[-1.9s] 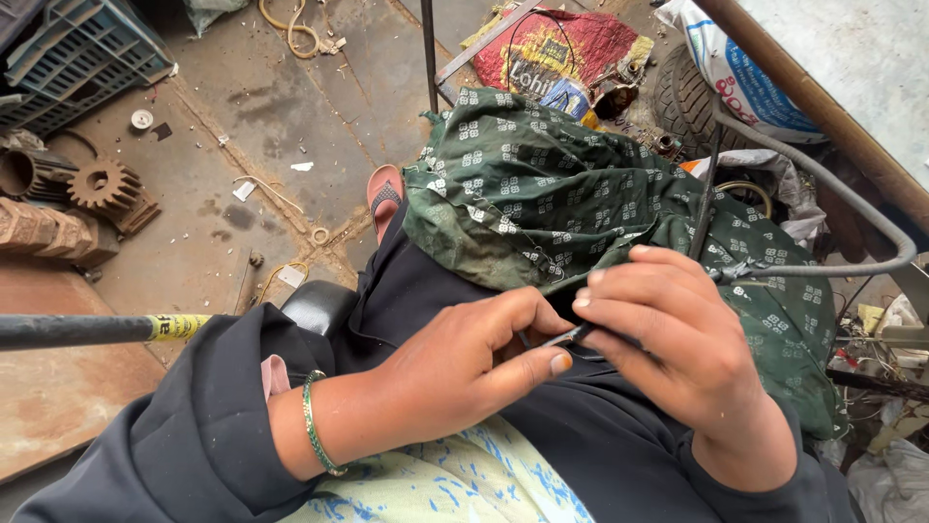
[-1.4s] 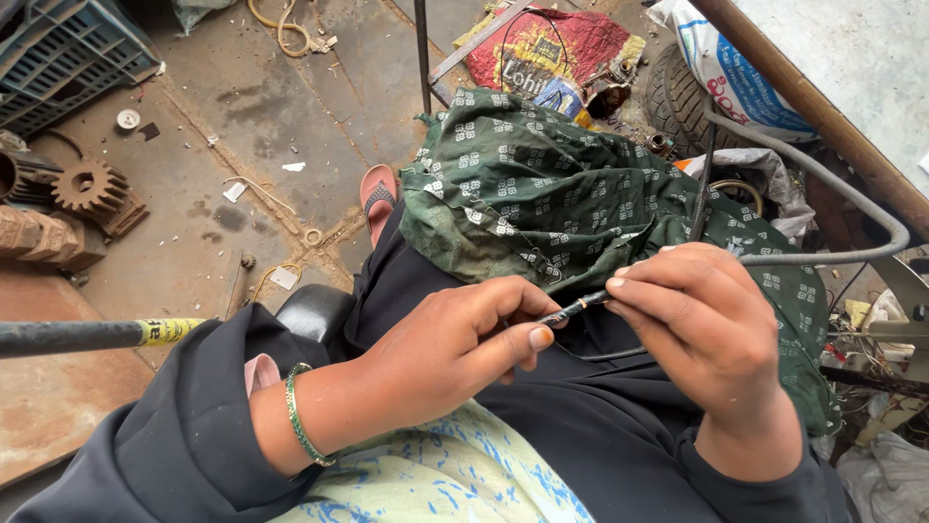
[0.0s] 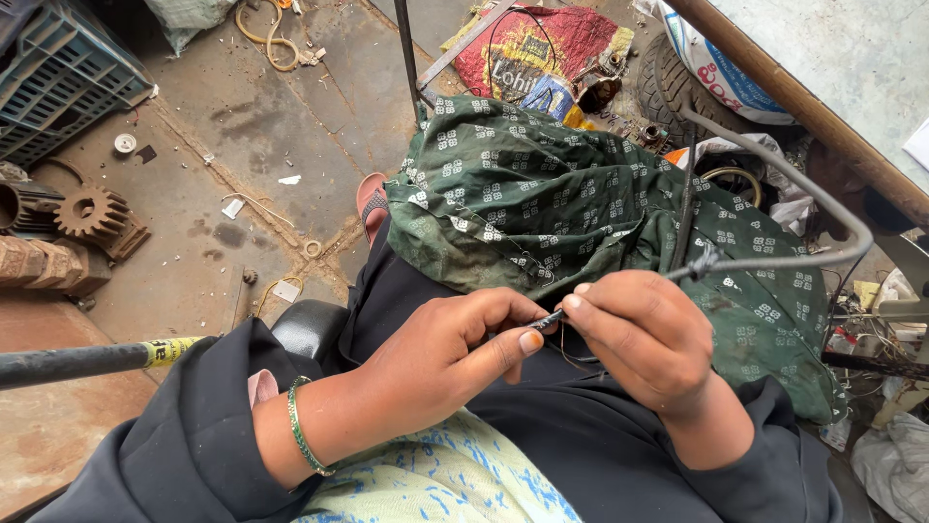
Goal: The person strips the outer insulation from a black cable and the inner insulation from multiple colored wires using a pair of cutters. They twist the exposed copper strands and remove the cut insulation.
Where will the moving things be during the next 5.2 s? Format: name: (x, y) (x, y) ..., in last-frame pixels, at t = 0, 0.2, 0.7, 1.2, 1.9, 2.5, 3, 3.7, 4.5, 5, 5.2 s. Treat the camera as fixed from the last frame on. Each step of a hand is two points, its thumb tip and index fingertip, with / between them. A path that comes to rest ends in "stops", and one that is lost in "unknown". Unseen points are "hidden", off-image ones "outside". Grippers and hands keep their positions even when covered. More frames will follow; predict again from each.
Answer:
dark grey cable with taped joint: (703, 266) (698, 288) (690, 245) (695, 230) (705, 229) (728, 254) (684, 214) (685, 253) (649, 216) (649, 183) (665, 197)
left hand: (535, 339)/(545, 333) (533, 341)/(545, 335) (519, 314)/(545, 318) (534, 316)/(544, 314) (550, 328)/(537, 330) (549, 339)/(544, 325) (531, 308)/(514, 313) (543, 355)/(529, 359) (508, 323)/(500, 314) (524, 316)/(515, 255) (539, 336)/(527, 261)
right hand: (569, 316)/(571, 298) (573, 336)/(572, 309) (585, 319)/(598, 292) (545, 358)/(535, 341) (570, 308)/(557, 298) (579, 324)/(584, 317) (571, 291)/(590, 276) (562, 315)/(560, 305) (593, 271)/(599, 254) (583, 284)/(579, 267) (559, 289)/(552, 271)

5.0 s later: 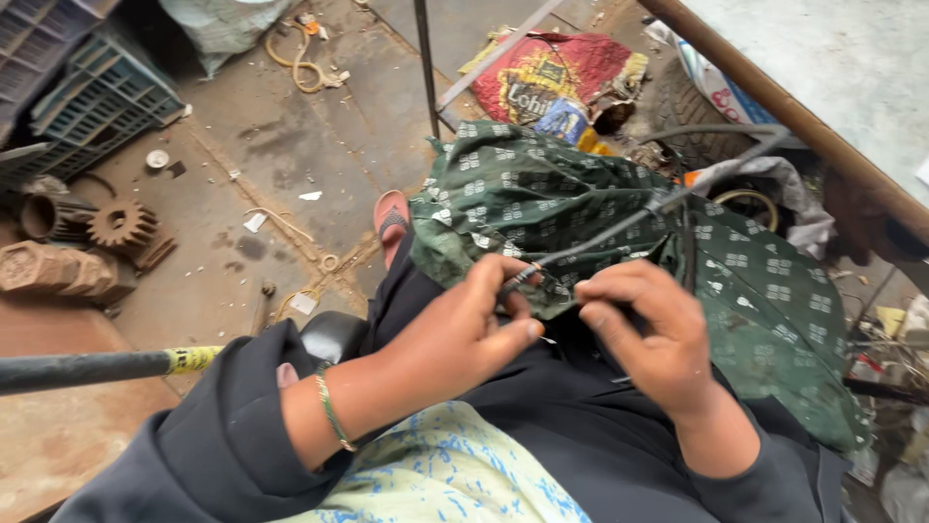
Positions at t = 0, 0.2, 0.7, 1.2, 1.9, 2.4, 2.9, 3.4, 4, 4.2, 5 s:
dark grey cable with taped joint: (656, 206) (672, 220) (651, 217) (658, 235) (652, 231) (642, 222) (636, 236) (640, 232) (679, 253) (689, 257) (687, 291)
green-handled cutters: hidden hidden outside outside outside outside (590, 312) (645, 277) hidden hidden hidden
left hand: (536, 332)/(528, 274) (551, 352)/(539, 279) (534, 316)/(528, 302) (528, 325)/(521, 315) (523, 320)/(517, 300) (518, 312)/(505, 296) (512, 321)/(505, 304) (520, 323)/(514, 304) (539, 345)/(546, 327) (560, 368)/(550, 335) (566, 438)/(553, 406)
right hand: (593, 302)/(590, 285) (570, 306)/(563, 289) (648, 278)/(657, 277) outside outside outside (622, 346)/(597, 300) (696, 315)/(680, 279) (719, 306)/(717, 286) (591, 347)/(574, 327) (614, 391)/(603, 399)

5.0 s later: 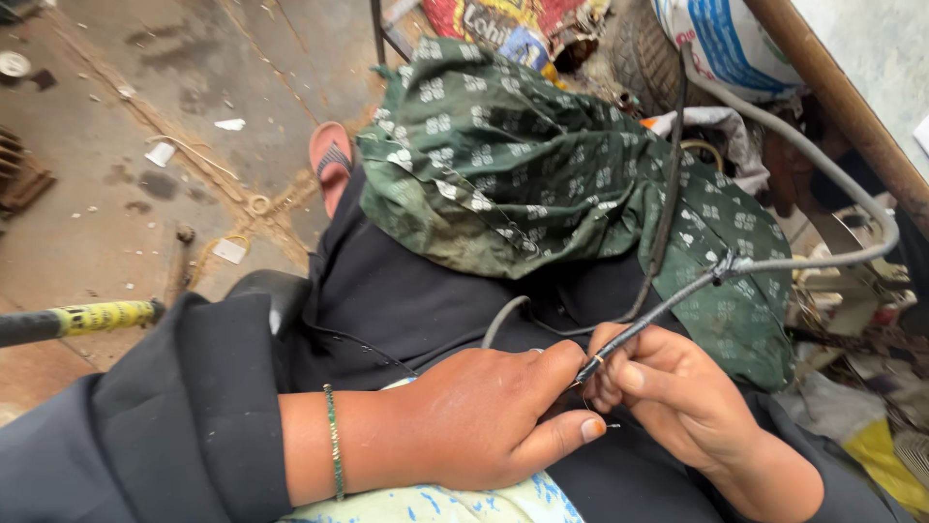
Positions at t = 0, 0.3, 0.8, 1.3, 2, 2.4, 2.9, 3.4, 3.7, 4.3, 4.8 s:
dark grey cable with taped joint: (723, 269) (784, 343) (725, 340) (706, 343) (765, 363) (744, 362) (849, 379) (737, 209) (704, 164) (682, 179) (671, 178)
left hand: (591, 436)/(567, 395) (597, 474)/(560, 432) (555, 455)/(559, 437) (546, 446)/(551, 439) (555, 447)/(567, 422) (557, 448)/(565, 424) (618, 411)/(655, 342) (561, 260)/(572, 252) (538, 236)/(551, 256) (524, 242)/(524, 266) (511, 235)/(523, 273)
right hand: (629, 376)/(614, 383) (669, 411)/(684, 381) (649, 426)/(640, 402) (637, 455)/(622, 416) (638, 401)/(635, 385) (639, 429)/(642, 419) (711, 336)/(691, 340) (589, 305)/(563, 277) (574, 254)/(549, 225) (591, 266)/(582, 269) (561, 249)/(542, 244)

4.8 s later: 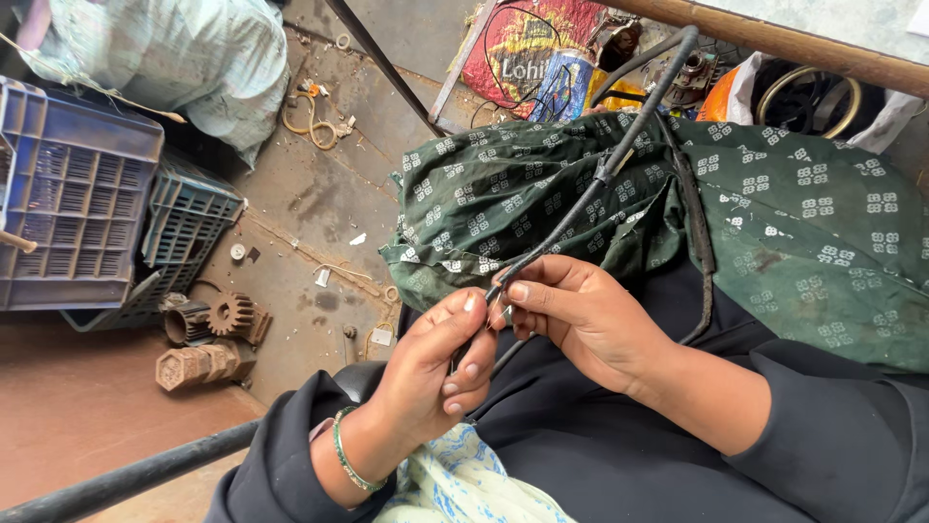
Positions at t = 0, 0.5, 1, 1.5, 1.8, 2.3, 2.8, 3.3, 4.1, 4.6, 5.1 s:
dark grey cable with taped joint: (602, 174) (608, 176) (615, 185) (620, 186) (599, 182) (615, 185) (673, 223) (655, 213) (527, 167) (572, 161) (604, 185)
left hand: (467, 293)/(488, 322) (475, 302)/(495, 331) (489, 312)/(512, 344) (482, 309)/(501, 341) (464, 304)/(481, 330) (485, 313)/(497, 343) (495, 313)/(516, 318) (496, 312)/(512, 324) (403, 245)/(410, 232) (474, 287)/(480, 299) (518, 334)/(511, 323)
right hand: (521, 286)/(505, 286) (522, 294)/(508, 292) (531, 305)/(532, 296) (533, 304)/(520, 300) (523, 289)/(509, 291) (532, 300)/(520, 301) (544, 307)/(523, 303) (530, 298)/(518, 297) (547, 367)/(549, 369) (548, 278)/(520, 268) (538, 288)/(528, 289)

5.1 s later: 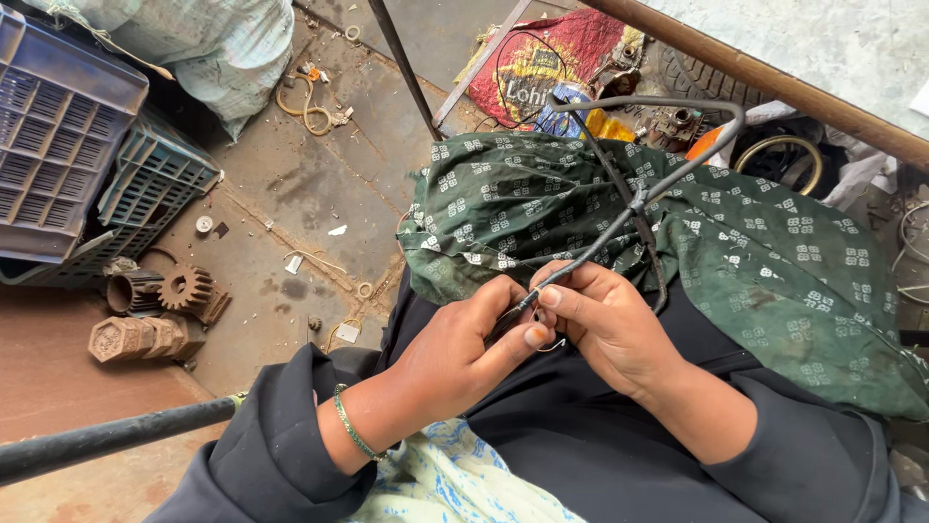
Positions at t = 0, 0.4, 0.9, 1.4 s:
dark grey cable with taped joint: (639, 202) (638, 203) (632, 190) (627, 183)
left hand: (540, 327)/(528, 318) (528, 312)/(522, 325) (523, 311)/(524, 328) (543, 319)/(542, 324)

